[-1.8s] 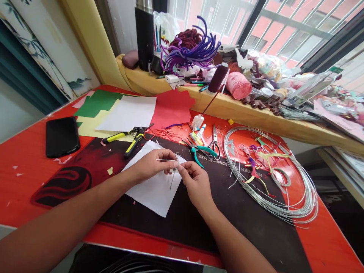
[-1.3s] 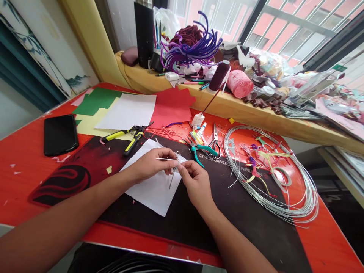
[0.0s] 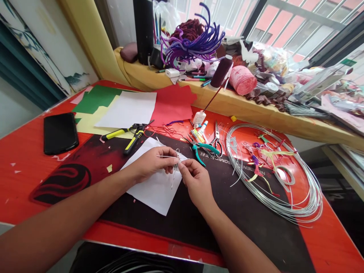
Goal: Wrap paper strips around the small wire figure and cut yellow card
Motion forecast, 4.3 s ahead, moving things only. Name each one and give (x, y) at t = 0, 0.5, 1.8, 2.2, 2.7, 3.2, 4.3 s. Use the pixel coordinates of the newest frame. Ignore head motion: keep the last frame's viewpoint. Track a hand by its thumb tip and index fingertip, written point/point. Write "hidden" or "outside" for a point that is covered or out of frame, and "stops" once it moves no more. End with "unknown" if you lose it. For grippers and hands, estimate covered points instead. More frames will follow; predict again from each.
left hand: (181, 161)/(177, 159) (181, 161)/(177, 160) (182, 154)/(177, 154) stops
right hand: (179, 163)/(179, 170) (180, 161)/(179, 169) (173, 168)/(180, 162) (174, 168)/(181, 162) (176, 166)/(181, 162) stops

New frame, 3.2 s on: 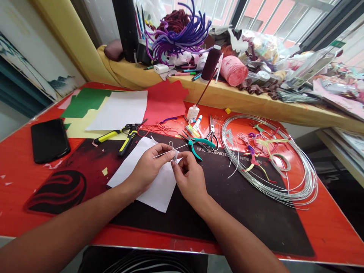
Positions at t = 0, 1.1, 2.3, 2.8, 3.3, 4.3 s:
left hand: (177, 151)/(173, 152) (178, 151)/(174, 153) (181, 158)/(180, 154) (181, 158)/(178, 154) (183, 160)/(180, 158) (181, 159)/(176, 163)
right hand: (173, 162)/(176, 159) (173, 162)/(177, 160) (178, 160)/(180, 160) (176, 160)/(179, 160) (181, 156)/(181, 158) (180, 155)/(180, 157)

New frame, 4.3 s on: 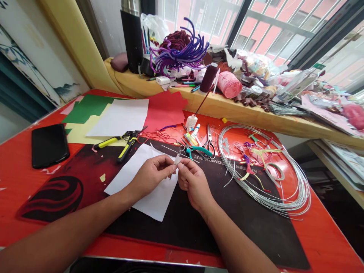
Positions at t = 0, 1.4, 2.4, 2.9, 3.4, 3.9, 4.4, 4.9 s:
left hand: (179, 166)/(174, 171) (181, 166)/(175, 170) (179, 173)/(175, 177) (178, 176)/(174, 179) (176, 166)/(178, 169) (178, 166)/(178, 165) (178, 166)/(180, 165) (178, 168)/(182, 165)

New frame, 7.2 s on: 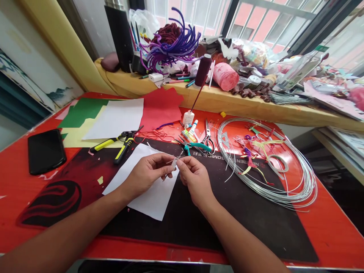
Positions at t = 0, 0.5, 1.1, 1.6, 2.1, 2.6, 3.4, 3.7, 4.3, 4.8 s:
left hand: (178, 168)/(177, 161) (177, 167)/(177, 162) (173, 163)/(175, 159) (175, 166)/(177, 165) (171, 164)/(173, 161) (173, 166)/(172, 161) (175, 167)/(173, 162) (174, 164)/(171, 162) (175, 171)/(171, 164) (174, 168)/(171, 160)
right hand: (177, 160)/(178, 166) (176, 160)/(178, 167) (184, 154)/(178, 161) (184, 155)/(182, 166) (175, 161)/(175, 166) (175, 162)/(173, 162) (173, 163)/(172, 167) (172, 164)/(173, 169) (170, 166)/(173, 170) (173, 163)/(170, 167)

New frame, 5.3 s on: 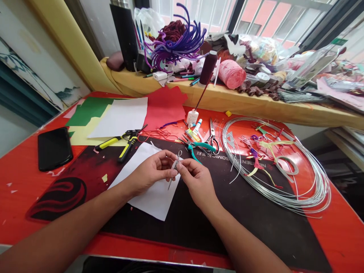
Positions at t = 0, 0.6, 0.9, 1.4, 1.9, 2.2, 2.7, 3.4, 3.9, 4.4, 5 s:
left hand: (180, 172)/(176, 161) (180, 168)/(176, 161) (181, 168)/(177, 160) (180, 166)/(172, 158) (179, 166)/(173, 160) (180, 166)/(173, 160) (179, 164)/(172, 160) (180, 167)/(172, 162) (181, 168)/(174, 166) (179, 161)/(176, 163) (180, 166)/(175, 164)

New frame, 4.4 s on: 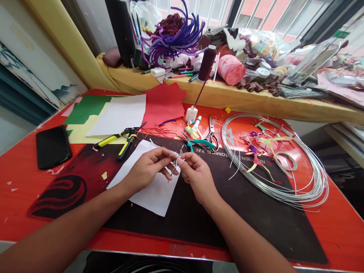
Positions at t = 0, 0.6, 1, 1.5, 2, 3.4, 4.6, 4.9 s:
left hand: (178, 157)/(176, 160) (179, 163)/(174, 161) (179, 162)/(173, 162) (179, 162)/(174, 160) (178, 164)/(174, 160) (179, 165)/(176, 162) (181, 168)/(175, 162) (180, 168)/(175, 161)

